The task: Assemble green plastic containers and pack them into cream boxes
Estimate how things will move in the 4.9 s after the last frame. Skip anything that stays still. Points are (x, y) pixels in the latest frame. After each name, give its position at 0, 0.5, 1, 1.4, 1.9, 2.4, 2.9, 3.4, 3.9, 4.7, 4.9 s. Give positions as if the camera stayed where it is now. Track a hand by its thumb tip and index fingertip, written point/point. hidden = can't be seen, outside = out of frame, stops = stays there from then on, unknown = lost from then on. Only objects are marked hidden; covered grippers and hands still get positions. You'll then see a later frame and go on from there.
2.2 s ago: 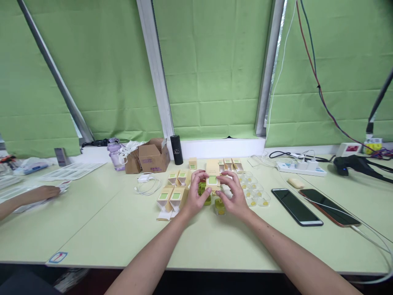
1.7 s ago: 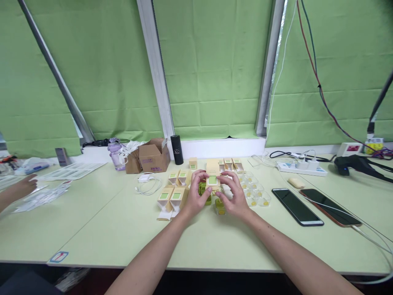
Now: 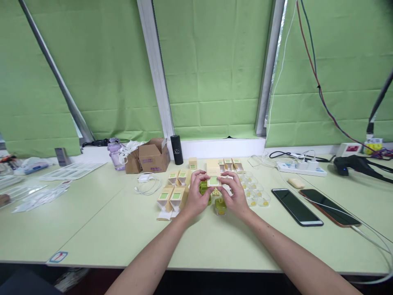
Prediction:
cream cardboard box: (213, 177) (212, 173) (210, 173) (207, 173) (204, 184) (210, 210) (211, 213) stops
assembled clear container with green lid: (220, 206) (220, 206) (220, 206) (220, 206) (220, 206) (220, 206) (220, 206) (220, 206) (225, 204) (224, 197) (226, 185)
left hand: (213, 185)/(210, 180) (212, 185)/(209, 173) (211, 183)/(204, 170) (209, 181)/(202, 171) (205, 187)/(201, 177) (204, 216)/(203, 200) (202, 209)/(205, 207) (205, 196)/(207, 195) (204, 200)/(204, 188) (203, 205)/(205, 189) (204, 204)/(205, 188)
right hand: (220, 187)/(217, 180) (216, 191)/(214, 180) (217, 194)/(216, 176) (216, 199)/(208, 184) (222, 202)/(219, 192) (223, 207)/(224, 202) (223, 207)/(223, 202) (223, 207)/(222, 202) (223, 207)/(224, 202) (226, 202)/(225, 195) (228, 187)/(227, 178)

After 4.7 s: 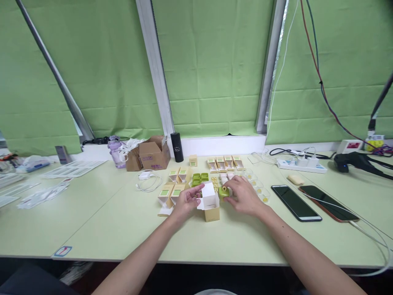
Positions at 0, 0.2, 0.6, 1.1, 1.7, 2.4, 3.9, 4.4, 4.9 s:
assembled clear container with green lid: (223, 193) (225, 181) (215, 188) (216, 189) (215, 194) (213, 202) (213, 205) stops
right hand: (226, 198)/(225, 191) (228, 184)/(227, 174) (220, 193)/(216, 181) (220, 193)/(216, 182) (219, 199)/(214, 188) (216, 207)/(213, 201) (223, 190)/(216, 190) (222, 192)/(219, 186) (223, 196)/(218, 187)

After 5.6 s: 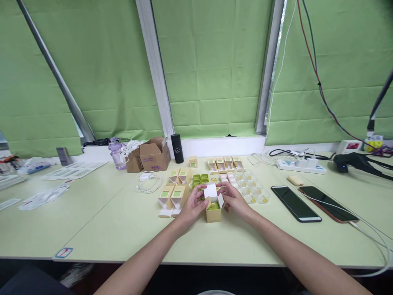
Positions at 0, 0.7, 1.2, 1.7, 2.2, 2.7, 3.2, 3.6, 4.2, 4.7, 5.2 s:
left hand: (210, 200)/(208, 189) (211, 201)/(206, 189) (210, 201)/(203, 187) (211, 200)/(207, 192) (213, 202)/(208, 199) (213, 202)/(208, 199) (207, 198)/(209, 195) (209, 201)/(212, 195) (210, 205)/(212, 195) (210, 204)/(212, 195) (207, 199)/(208, 193)
right hand: (223, 200)/(217, 188) (219, 198)/(216, 188) (214, 199)/(214, 188) (214, 200)/(214, 188) (214, 199)/(213, 189) (218, 200)/(218, 197) (218, 205)/(218, 206) (220, 208)/(219, 208) (219, 210)/(220, 211) (220, 210)/(220, 207) (220, 212)/(215, 201)

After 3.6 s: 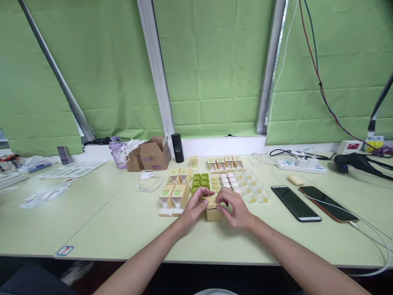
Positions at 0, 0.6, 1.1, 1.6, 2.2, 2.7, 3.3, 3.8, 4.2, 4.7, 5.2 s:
cream cardboard box: (212, 210) (212, 209) (213, 210) (214, 208) (217, 204) (218, 202) (218, 204) (198, 158) (198, 163) stops
left hand: (209, 200)/(212, 195) (211, 204)/(212, 195) (210, 203)/(212, 195) (207, 198)/(208, 193) (202, 194)/(202, 193) (216, 205)/(218, 189) (220, 204)/(221, 193) (195, 158)/(199, 152) (193, 163)/(198, 158) (192, 167)/(196, 162) (190, 167)/(195, 161)
right hand: (220, 207)/(219, 207) (219, 209)/(221, 210) (221, 209)/(220, 206) (221, 211)/(216, 200) (231, 194)/(224, 185) (233, 195)/(224, 186) (233, 195)/(225, 187) (224, 195)/(220, 192) stops

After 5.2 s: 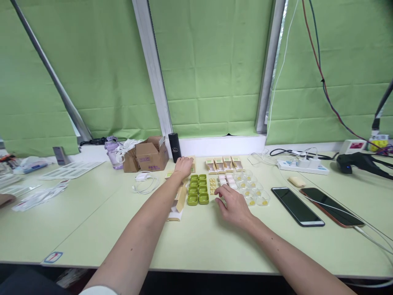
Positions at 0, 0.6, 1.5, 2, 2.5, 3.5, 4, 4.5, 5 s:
green plastic lid: (203, 199) (203, 199) (203, 199) (203, 199) (204, 198) (211, 195) (214, 193) (217, 181) (215, 174)
left hand: (188, 168)/(192, 162) (191, 173)/(195, 164) (204, 189)/(209, 184) (200, 195)/(202, 197) (203, 201)/(201, 204) (208, 200)/(207, 205) (211, 198)/(212, 203) (208, 189)/(210, 176) (208, 180)/(211, 169)
right hand: (220, 200)/(215, 196) (219, 200)/(215, 196) (221, 205)/(216, 206) (219, 206)/(216, 209) (218, 207)/(217, 210) (223, 198)/(221, 199) (219, 199)/(217, 189) (222, 187)/(221, 177) (219, 179)/(217, 168)

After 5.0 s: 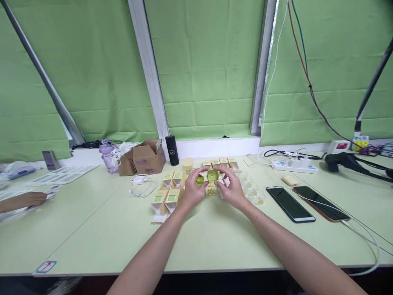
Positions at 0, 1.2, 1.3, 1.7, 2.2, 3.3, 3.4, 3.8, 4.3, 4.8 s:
green plastic lid: (212, 175) (214, 178) (214, 178) (213, 177) (214, 180) (200, 174) (200, 174) (199, 175) (202, 176) (202, 177)
left hand: (206, 181)/(209, 170) (211, 181)/(210, 179) (211, 181)/(211, 181) (208, 182)/(209, 182) (208, 185)/(209, 174) (205, 182)/(197, 170) (205, 181)/(196, 170) (205, 182)/(197, 171) (207, 183)/(198, 172) (208, 185)/(200, 173)
right hand: (216, 180)/(215, 169) (216, 185)/(217, 172) (215, 185)/(216, 173) (215, 184)/(216, 173) (216, 183)/(215, 176) (231, 176)/(227, 174) (230, 180)/(226, 178) (224, 195)/(220, 187) (217, 194)/(215, 195) (217, 196)/(214, 196)

